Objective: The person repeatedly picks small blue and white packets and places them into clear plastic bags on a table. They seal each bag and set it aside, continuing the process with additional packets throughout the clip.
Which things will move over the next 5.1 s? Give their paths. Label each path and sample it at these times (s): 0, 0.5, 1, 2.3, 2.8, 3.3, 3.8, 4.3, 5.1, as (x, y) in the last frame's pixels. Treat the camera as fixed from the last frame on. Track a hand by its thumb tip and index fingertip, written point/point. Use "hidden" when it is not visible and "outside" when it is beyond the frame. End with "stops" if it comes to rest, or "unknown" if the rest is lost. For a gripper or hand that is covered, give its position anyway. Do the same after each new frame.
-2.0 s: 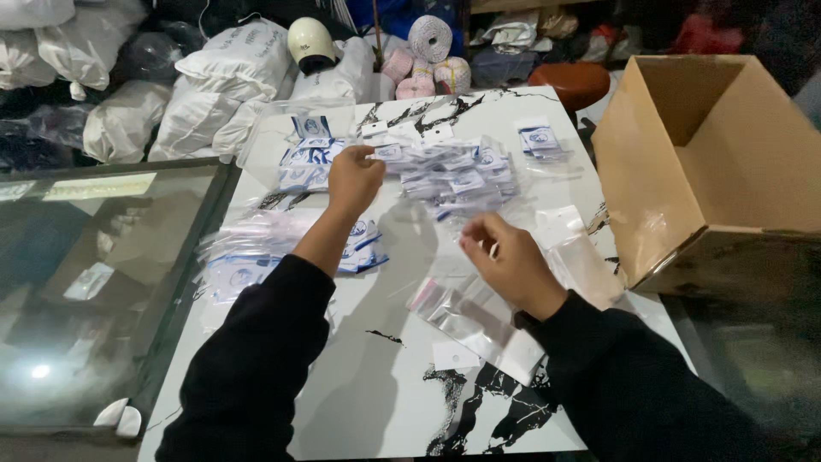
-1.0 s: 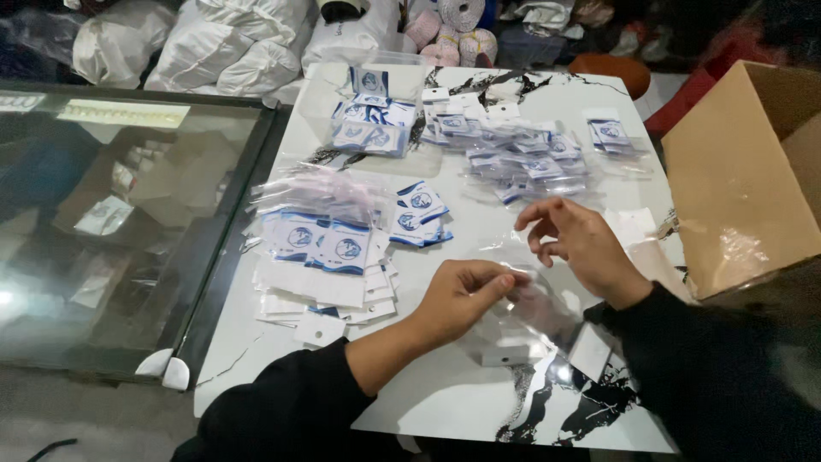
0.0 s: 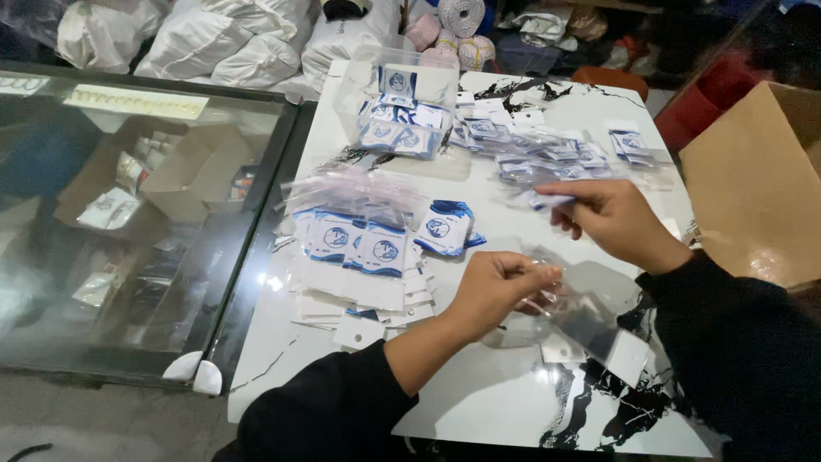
clear plastic bag with white header: (516, 302) (521, 301) (535, 322) (524, 322) (523, 310) (529, 298) (528, 302) (533, 297) (533, 281)
blue and white logo card: (549, 201) (576, 232) (585, 240) (585, 273) (554, 282) (550, 285) (543, 290) (544, 292) (536, 278)
left hand: (558, 272)/(555, 277) (547, 263)/(543, 264) (551, 277)/(551, 279) (556, 289)/(552, 300) (537, 282)/(530, 284) (548, 286)/(544, 277) (545, 285)/(541, 277) (550, 304)/(545, 285) (538, 288)/(537, 270)
right hand: (566, 208)/(542, 188) (580, 236)/(584, 205) (588, 238)/(582, 216) (588, 269)/(581, 233) (556, 308)/(554, 256) (567, 262)/(568, 254) (568, 260)/(563, 259) (591, 246)/(581, 245) (561, 258)/(550, 245)

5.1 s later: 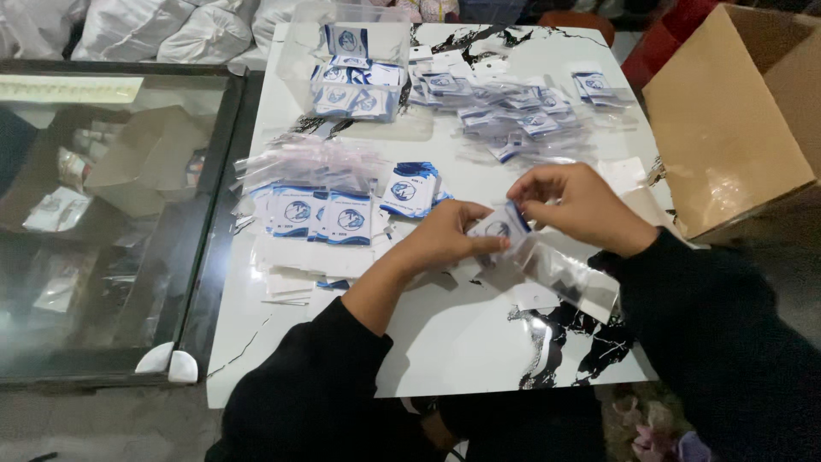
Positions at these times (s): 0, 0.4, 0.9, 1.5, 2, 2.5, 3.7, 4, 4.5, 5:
clear plastic bag with white header: (498, 234) (501, 191) (489, 173) (432, 87) stops
blue and white logo card: (499, 230) (507, 191) (495, 174) (432, 87) stops
clear plastic bag with white header: hidden hidden hidden hidden hidden hidden (548, 273) (547, 243) (394, 188) (410, 181)
blue and white logo card: hidden hidden hidden hidden hidden hidden hidden (406, 196) (406, 196) (420, 179)
left hand: (502, 240)/(502, 223) (475, 196)/(482, 175) (451, 163)/(440, 141) (346, 141)/(337, 121) (360, 142)/(357, 126) (363, 145)/(365, 128) (398, 161)/(408, 149) (512, 242)/(526, 236) (370, 156)/(380, 126) (384, 135)/(392, 119)
right hand: (524, 208)/(511, 195) (546, 197)/(538, 181) (541, 189)/(525, 165) (447, 88)/(450, 66) (434, 96)/(448, 76) (405, 122)/(407, 98) (567, 280)/(554, 272) (587, 233)/(583, 203) (441, 197)/(442, 187) (421, 199)/(436, 172)

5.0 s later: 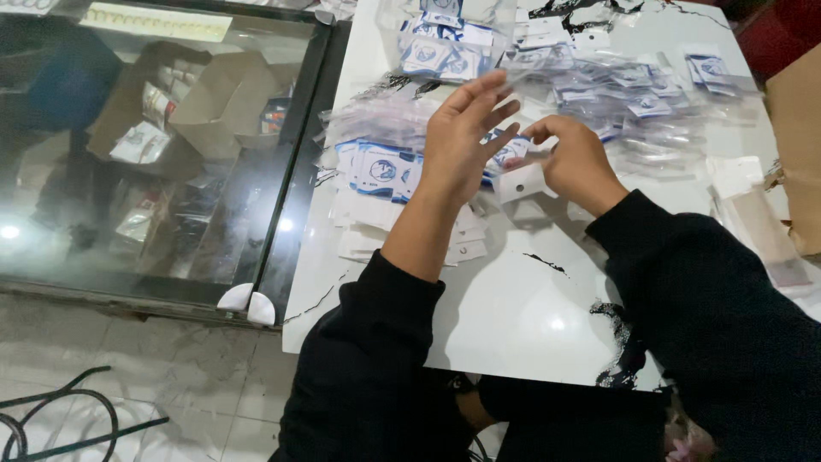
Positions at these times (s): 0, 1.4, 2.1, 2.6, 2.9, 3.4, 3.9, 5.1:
clear plastic bag with white header: (511, 148) (528, 234) (532, 226) (531, 229) (544, 224) (546, 225) stops
blue and white logo card: (509, 149) (593, 186) (597, 182) (561, 202) (568, 203) (561, 212) (562, 210) (559, 221)
left hand: (493, 94)/(503, 77) (574, 201)/(569, 207) (573, 187)/(568, 204) (557, 184)/(548, 192) (563, 201)/(555, 198) (555, 198)/(546, 197) (559, 192)/(550, 194) (568, 217)/(570, 170)
right hand: (505, 170)/(526, 144) (597, 166)/(593, 159) (602, 182)/(598, 142) (581, 179)/(576, 168) (585, 178)/(587, 169) (594, 169)/(588, 163) (602, 165)/(592, 164) (624, 183)/(653, 115)

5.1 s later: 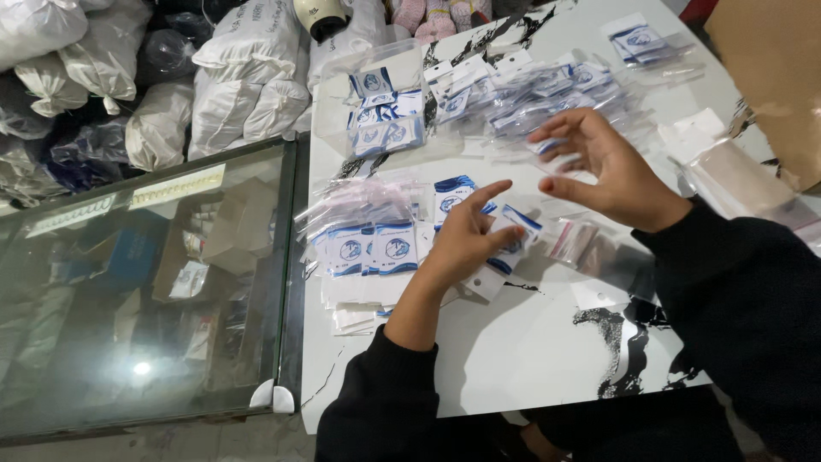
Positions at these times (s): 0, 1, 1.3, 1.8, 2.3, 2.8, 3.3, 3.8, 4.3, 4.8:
clear plastic bag with white header: (505, 246) (554, 77) (555, 84) stops
blue and white logo card: (511, 239) (552, 75) (555, 84) stops
clear plastic bag with white header: hidden hidden hidden (612, 251) (579, 219) (451, 175) (437, 210) (464, 220) (468, 232) (478, 240)
blue and white logo card: hidden hidden hidden hidden (447, 203) (456, 194) (462, 187) (470, 168) (509, 153) (520, 156)
left hand: (516, 233)/(508, 188) (462, 164)/(472, 156) (462, 168)/(472, 158) (476, 178)/(481, 169) (545, 253)/(561, 232) (408, 163)/(422, 148) (413, 159)/(432, 150) (464, 174)/(471, 173) (479, 187)/(483, 179) (495, 189)/(497, 187)
right hand: (541, 191)/(547, 122) (592, 74)/(587, 70) (619, 111)/(618, 117) (620, 255)/(619, 231) (585, 215)/(567, 155) (488, 175)/(487, 153) (460, 207)/(466, 173) (475, 183)/(475, 159) (512, 139)/(503, 139) (537, 160)/(527, 134)

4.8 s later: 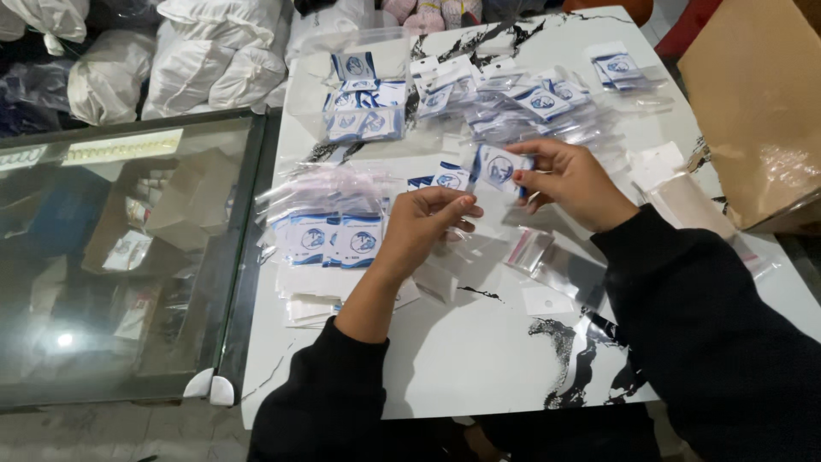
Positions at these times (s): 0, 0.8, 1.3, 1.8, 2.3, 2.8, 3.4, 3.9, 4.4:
clear plastic bag with white header: (449, 250) (448, 258) (453, 258) (463, 254) (463, 245) (468, 242) (466, 252) (470, 260) (501, 129)
blue and white logo card: (500, 171) (496, 195) (485, 210) (488, 214) (475, 222) (479, 225) (471, 247) (474, 259) (501, 129)
left hand: (472, 201)/(474, 199) (476, 212)/(469, 205) (485, 219)/(476, 226) (494, 228)/(493, 226) (483, 220)/(477, 216) (495, 238)/(488, 224) (494, 236)/(491, 220) (493, 255)/(487, 200) (388, 159)/(413, 149)
right hand: (516, 177)/(509, 149) (516, 184)/(504, 160) (500, 202)/(498, 177) (502, 185)/(500, 177) (496, 203)/(502, 186) (502, 195)/(507, 187) (508, 189)/(506, 190) (492, 233)/(491, 179) (558, 126)/(572, 108)

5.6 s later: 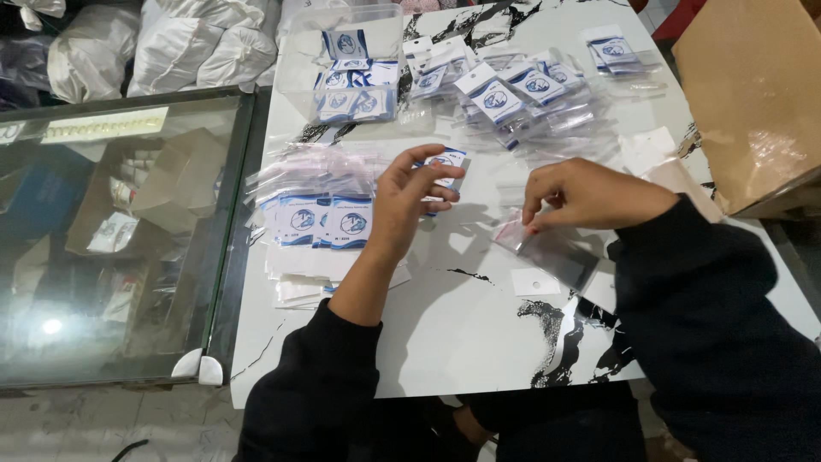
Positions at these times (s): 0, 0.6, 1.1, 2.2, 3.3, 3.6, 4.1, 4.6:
clear plastic bag with white header: (552, 254) (473, 197) (449, 208) (431, 230) (435, 237) stops
blue and white logo card: (445, 167) (445, 167) (445, 167) (461, 149) (465, 164) (465, 171) (484, 182) (459, 180)
left hand: (437, 163)/(442, 150) (423, 156)/(415, 121) (442, 176)/(400, 138) (442, 181)/(399, 134) (458, 191)/(430, 143) (458, 189)/(430, 143) (466, 201)/(442, 150) (463, 193)/(435, 148)
right hand: (529, 229)/(527, 225) (478, 156)/(474, 142) (443, 177)/(462, 132) (465, 146)/(460, 125) (474, 164)/(467, 141) (470, 172)/(463, 149) (483, 170)/(470, 157) (461, 168)/(460, 142)

